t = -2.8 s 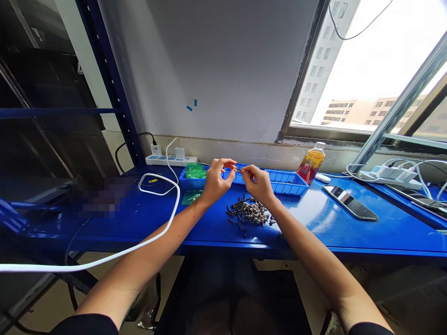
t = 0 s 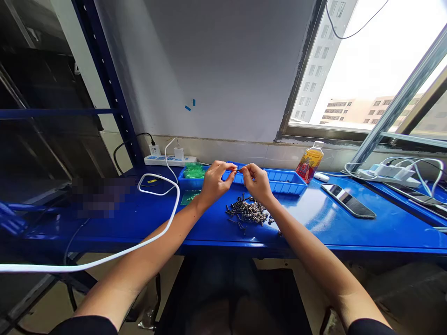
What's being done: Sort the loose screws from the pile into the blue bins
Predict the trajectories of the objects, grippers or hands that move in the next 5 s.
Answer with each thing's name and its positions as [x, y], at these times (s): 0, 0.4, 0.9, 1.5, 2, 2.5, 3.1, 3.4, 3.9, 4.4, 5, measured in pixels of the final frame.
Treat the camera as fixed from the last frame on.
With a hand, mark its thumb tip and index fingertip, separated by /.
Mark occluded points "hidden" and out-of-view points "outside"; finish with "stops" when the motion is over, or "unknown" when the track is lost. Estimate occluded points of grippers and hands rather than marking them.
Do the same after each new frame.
small thin metal screw: [238, 170] [238, 172] [238, 172] [238, 172] [238, 171] [237, 171] [239, 169] [240, 169] [240, 170] [239, 182] [235, 190]
left hand: [233, 171]/[236, 169] [233, 172]/[235, 172] [233, 172]/[234, 175] [235, 173]/[228, 182] [235, 173]/[232, 180] [232, 168]/[230, 167] [234, 170]/[233, 168] [236, 171]/[234, 169] [236, 170]/[232, 171] [231, 183]/[228, 180] [229, 186]/[231, 182]
right hand: [241, 168]/[241, 175] [240, 170]/[241, 177] [239, 167]/[242, 176] [240, 168]/[242, 176] [240, 167]/[243, 177] [240, 170]/[243, 178] [241, 167]/[245, 177] [242, 168]/[245, 177] [244, 170]/[244, 178] [245, 179]/[240, 182] [244, 194]/[235, 192]

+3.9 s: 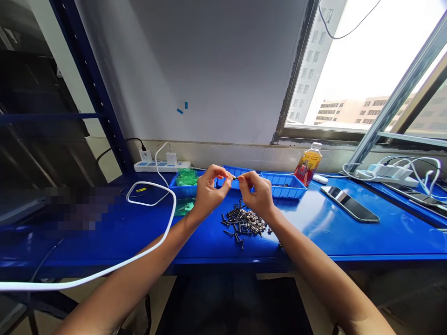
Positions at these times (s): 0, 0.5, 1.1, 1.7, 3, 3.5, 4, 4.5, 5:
small thin metal screw: [235, 178] [236, 190] [231, 198] [233, 198] [236, 204] stops
left hand: [232, 177]/[227, 180] [227, 191]/[223, 188] [224, 195]/[226, 189] [231, 198]/[227, 192] [232, 205]/[233, 203] stops
right hand: [240, 178]/[240, 187] [241, 186]/[237, 189] [241, 202]/[231, 200] [240, 200]/[234, 203] [239, 204]/[240, 213] stops

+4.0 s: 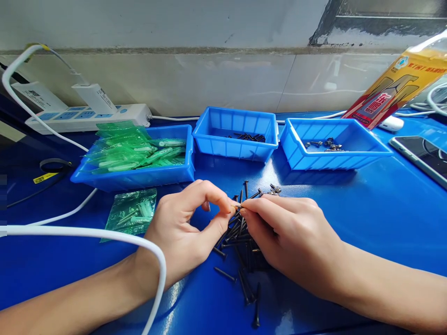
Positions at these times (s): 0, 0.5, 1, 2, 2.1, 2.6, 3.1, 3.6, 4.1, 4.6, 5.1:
small thin metal screw: [238, 207] [239, 208] [239, 207] [239, 208] [245, 193] [242, 205] [240, 206] [239, 208] [238, 209] hidden hidden
left hand: [227, 211]/[230, 216] [225, 209]/[230, 216] [225, 210]/[228, 215] [234, 216]/[231, 213] [237, 221]/[237, 212] [229, 215]/[229, 187] [216, 220]/[221, 197] [212, 207]/[222, 188] [211, 216]/[222, 187] [212, 211]/[227, 187] [230, 224]/[237, 195]
right hand: [247, 210]/[246, 225] [247, 211]/[245, 224] [247, 211]/[248, 225] [251, 208]/[252, 227] [255, 199]/[255, 215] [251, 210]/[248, 220] [250, 211]/[247, 221] [249, 215]/[248, 224] [247, 215]/[244, 222] [249, 215]/[238, 217] [247, 223]/[248, 235]

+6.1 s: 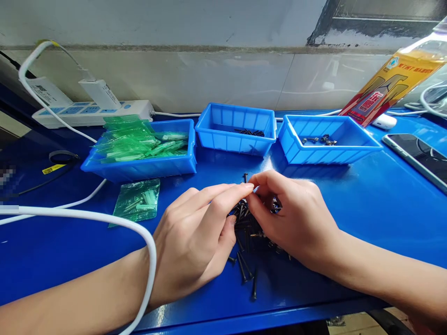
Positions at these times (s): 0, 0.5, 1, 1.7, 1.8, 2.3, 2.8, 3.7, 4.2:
left hand: [229, 217]/[255, 188] [232, 224]/[264, 192] [232, 227]/[269, 191] [231, 226]/[264, 191] [230, 225]/[264, 193] [241, 223]/[273, 199] [227, 208]/[233, 162] [218, 208]/[222, 176] [227, 217]/[235, 189]
right hand: [252, 192]/[248, 192] [253, 192]/[249, 195] [252, 191]/[250, 197] [253, 191]/[250, 194] [254, 192]/[250, 196] [258, 198]/[257, 202] [255, 188]/[251, 193] [238, 213]/[236, 218] [234, 225]/[224, 233]

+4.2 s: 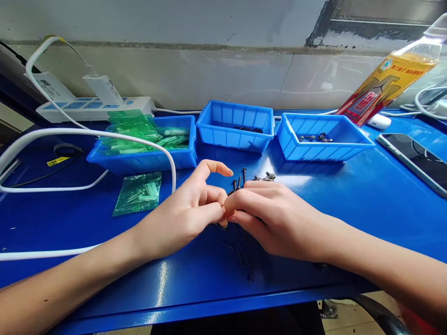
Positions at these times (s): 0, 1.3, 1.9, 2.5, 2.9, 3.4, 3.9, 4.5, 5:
left hand: [226, 205]/[233, 181] [211, 193]/[211, 160] [237, 200]/[242, 203] [235, 203]/[234, 206] [264, 257]/[253, 259] outside [346, 297]/[374, 299] [209, 192]/[221, 157] [210, 211]/[225, 164]
right hand: [232, 213]/[222, 220] [239, 205]/[232, 213] [243, 198]/[237, 203] [247, 186]/[245, 186] [250, 173]/[244, 168] [250, 166]/[244, 162] [268, 156]/[261, 158] [234, 177]/[223, 183] [242, 174]/[232, 180]

